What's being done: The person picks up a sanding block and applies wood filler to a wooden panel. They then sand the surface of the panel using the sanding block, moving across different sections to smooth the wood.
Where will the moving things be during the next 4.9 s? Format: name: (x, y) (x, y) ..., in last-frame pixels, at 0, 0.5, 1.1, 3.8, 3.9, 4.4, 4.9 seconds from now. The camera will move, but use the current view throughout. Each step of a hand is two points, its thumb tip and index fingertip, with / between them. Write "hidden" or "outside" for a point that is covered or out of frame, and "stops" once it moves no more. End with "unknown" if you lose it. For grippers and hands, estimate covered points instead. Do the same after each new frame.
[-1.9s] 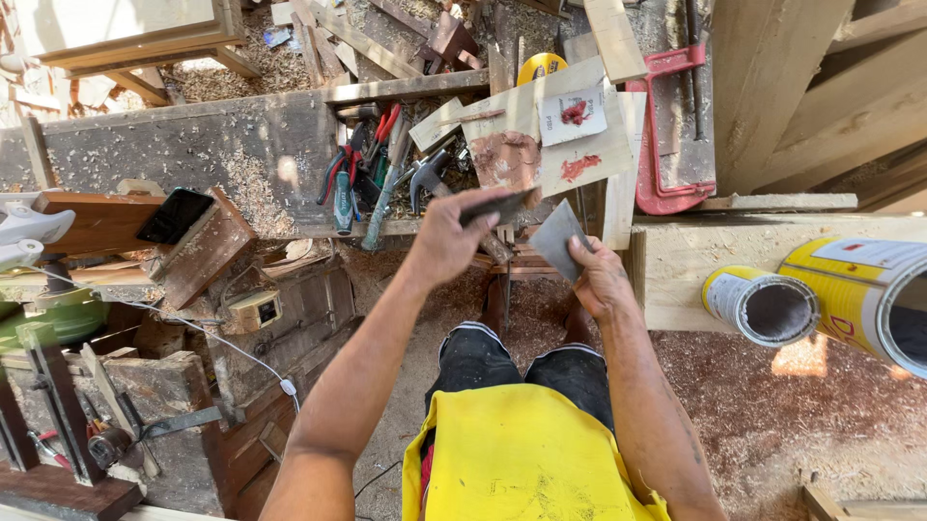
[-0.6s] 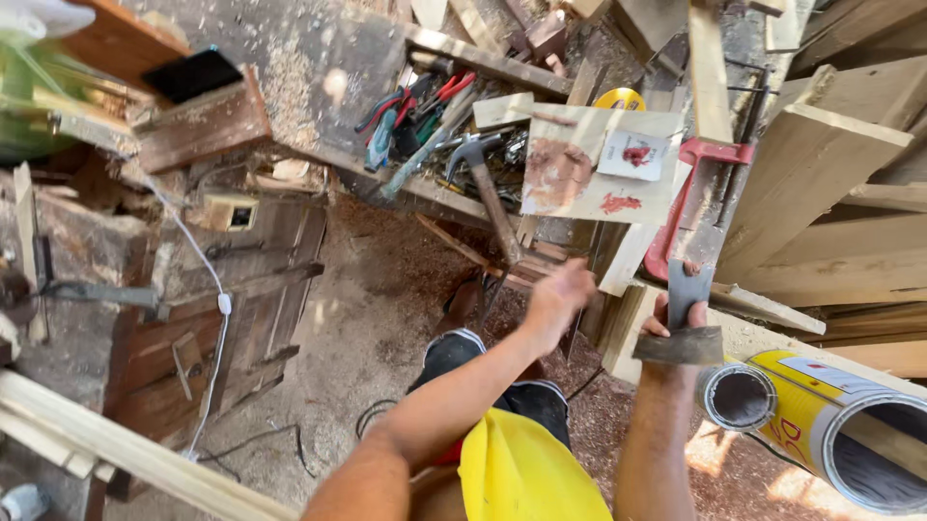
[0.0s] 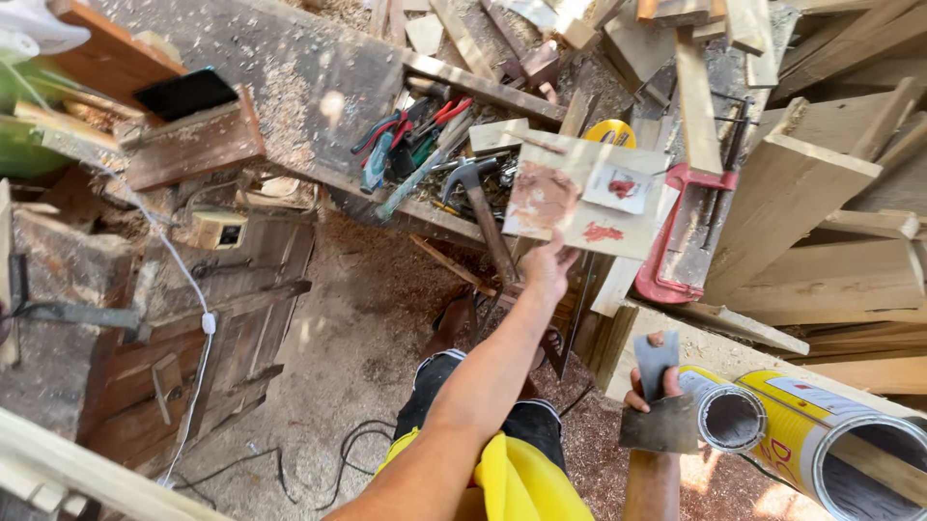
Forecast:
metal scraper with a blob of filler: (658, 360) (621, 359) (625, 363) (507, 396) (518, 418) (599, 464) (614, 494)
plain dark metal scraper: (659, 426) (627, 428) (634, 435) (506, 476) (516, 497) outside outside
plywood mixing board with red filler: (584, 194) (441, 172) (426, 168) stops
left hand: (563, 221)/(559, 220) (417, 208)/(418, 207) (580, 256)/(568, 182) outside outside (404, 212)/(413, 212) (413, 186)/(423, 186)
right hand: (683, 368)/(670, 347) (646, 366)/(631, 351) (655, 371)/(632, 354) (529, 408)/(518, 381) (541, 425)/(530, 396) (626, 481)/(608, 460) (638, 513)/(622, 494)

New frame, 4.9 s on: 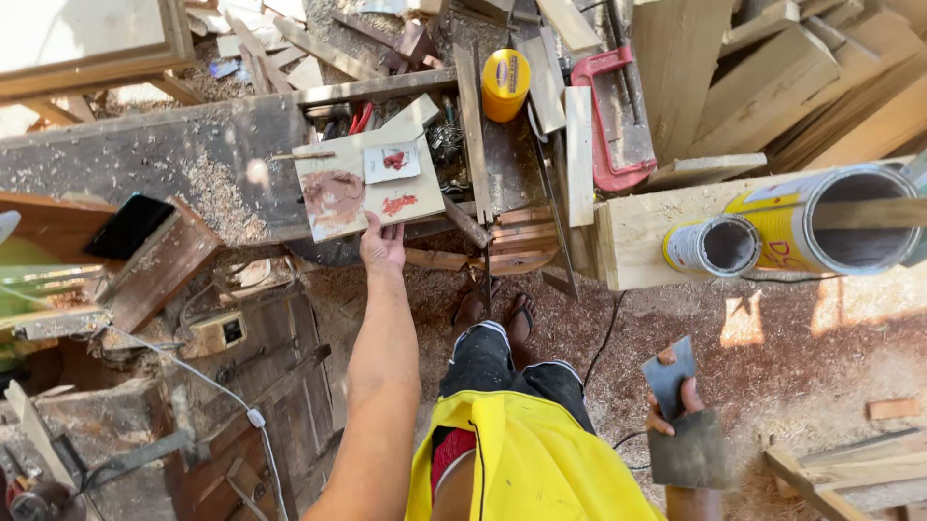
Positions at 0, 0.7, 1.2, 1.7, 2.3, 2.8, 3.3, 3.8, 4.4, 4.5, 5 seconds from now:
metal scraper with a blob of filler: (669, 375) (644, 355) (617, 314) (602, 304) (588, 294) (578, 240) (581, 250) (581, 290) stops
plain dark metal scraper: (690, 452) (659, 433) (641, 385) (632, 371) (617, 360) (581, 304) (472, 238) (433, 155) (442, 146) stops
plywood mixing board with red filler: (369, 179) (475, 159) (475, 162) (475, 161) (441, 164) stops
left hand: (363, 201)/(372, 198) (470, 191)/(473, 193) (463, 200)/(466, 214) (423, 198)/(431, 198) (404, 215)/(411, 217) (536, 340)/(536, 299) (470, 257)/(464, 248) (427, 167)/(437, 152) (428, 171)/(444, 156) stops
right hand: (696, 380)/(675, 371) (675, 363)/(652, 355) (646, 314)/(624, 306) (629, 302)/(608, 293) (616, 290)/(593, 282) (604, 237)/(584, 231) (603, 248)/(592, 242) (603, 288)/(591, 281) stops

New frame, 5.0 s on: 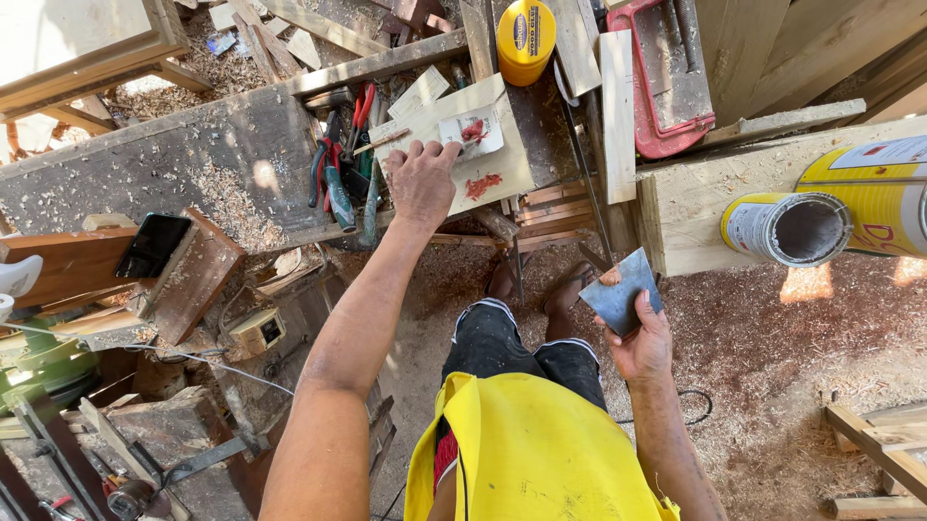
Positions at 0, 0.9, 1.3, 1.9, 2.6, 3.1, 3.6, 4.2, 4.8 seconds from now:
metal scraper with a blob of filler: (621, 291) (613, 282) (615, 288) (675, 325) outside outside outside (899, 465) (722, 343)
plain dark metal scraper: (450, 137) (437, 140) (451, 143) (578, 275) outside outside outside (818, 514) (416, 212)
left hand: (439, 170)/(455, 151) (441, 154)/(443, 147) (450, 171)/(462, 154) (574, 285)/(576, 250) outside outside outside (800, 511)/(830, 504) (424, 230)/(433, 200)
right hand: (646, 292)/(632, 281) (640, 285)/(625, 277) (641, 290)/(625, 280) (709, 332)/(691, 312) outside outside outside (916, 466)/(924, 455) (750, 338)/(743, 320)

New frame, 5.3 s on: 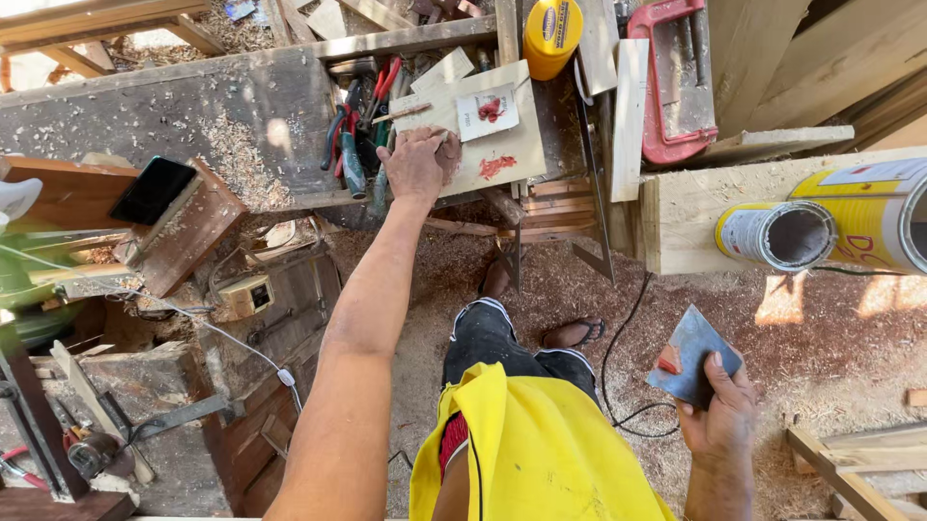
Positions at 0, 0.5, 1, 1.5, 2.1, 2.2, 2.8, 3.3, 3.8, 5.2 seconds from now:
metal scraper with a blob of filler: (694, 357) (708, 338) outside outside outside outside outside outside outside outside
plain dark metal scraper: (435, 140) (621, 266) outside outside outside outside outside outside outside outside
left hand: (428, 155)/(443, 138) (576, 283)/(625, 274) outside outside outside outside outside outside outside outside
right hand: (719, 356)/(713, 345) (734, 346)/(732, 332) outside outside outside outside outside outside outside outside

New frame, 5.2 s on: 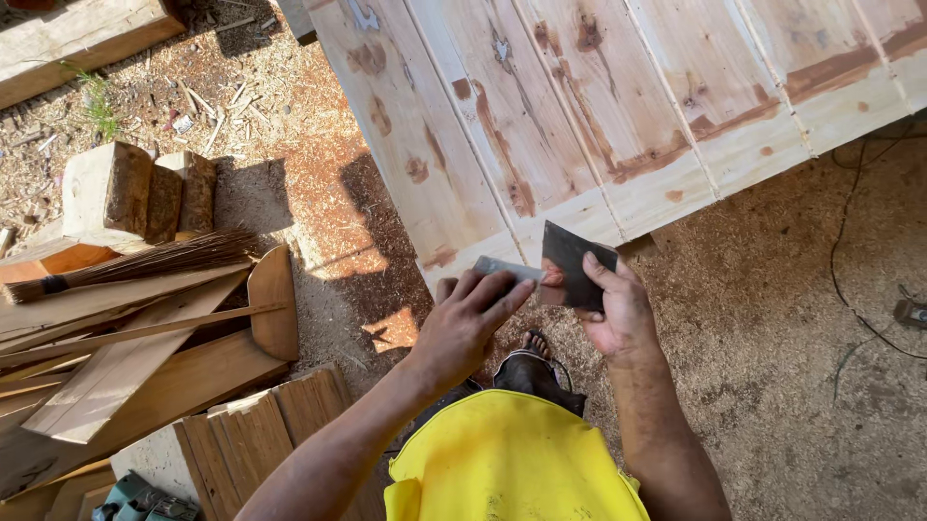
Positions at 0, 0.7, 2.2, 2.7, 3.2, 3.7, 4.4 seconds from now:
metal scraper with a blob of filler: (577, 268) (583, 283) (611, 279) (549, 253) (445, 216) (475, 169) (478, 127)
plain dark metal scraper: (507, 275) (546, 285) (522, 303) (497, 258) (388, 182) (399, 109) (443, 67)
left hand: (496, 338)/(532, 292) (506, 341)/(570, 306) (513, 322)/(558, 283) (471, 292)/(517, 264) (362, 223)/(402, 193) (379, 143)/(425, 116) (402, 84)/(452, 70)
right hand: (592, 253)/(580, 245) (608, 271)/(595, 261) (619, 262)/(611, 254) (558, 236)/(556, 230) (459, 202)/(470, 196) (490, 160)/(500, 159) (503, 123)/(507, 121)

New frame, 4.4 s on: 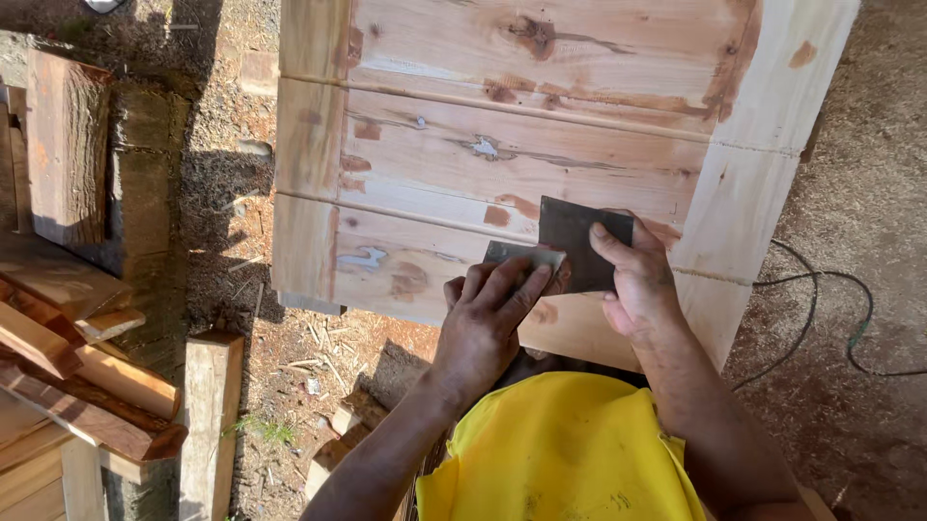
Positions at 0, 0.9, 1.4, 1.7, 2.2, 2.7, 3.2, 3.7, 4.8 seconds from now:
metal scraper with a blob of filler: (582, 246) (602, 228) (674, 245) (666, 265) (660, 276) (656, 272) (638, 236) (617, 243) (597, 225)
plain dark metal scraper: (523, 263) (527, 246) (479, 213) (485, 207) (479, 214) (460, 207) (426, 180) (388, 185) (313, 176)
left hand: (506, 314)/(541, 265) (520, 292)/(564, 254) (484, 243)/(512, 208) (514, 235)/(513, 209) (512, 229)/(512, 210) (485, 223)/(487, 202) (451, 207)/(454, 191) (415, 206)/(418, 188) (341, 191)/(343, 177)
right hand: (603, 221)/(596, 208) (616, 214)/(617, 203) (695, 233)/(694, 228) (688, 257)/(688, 251) (683, 262)/(681, 257) (676, 250)/(674, 247) (660, 233)/(658, 228) (638, 236)/(638, 240) (616, 219)/(616, 221)

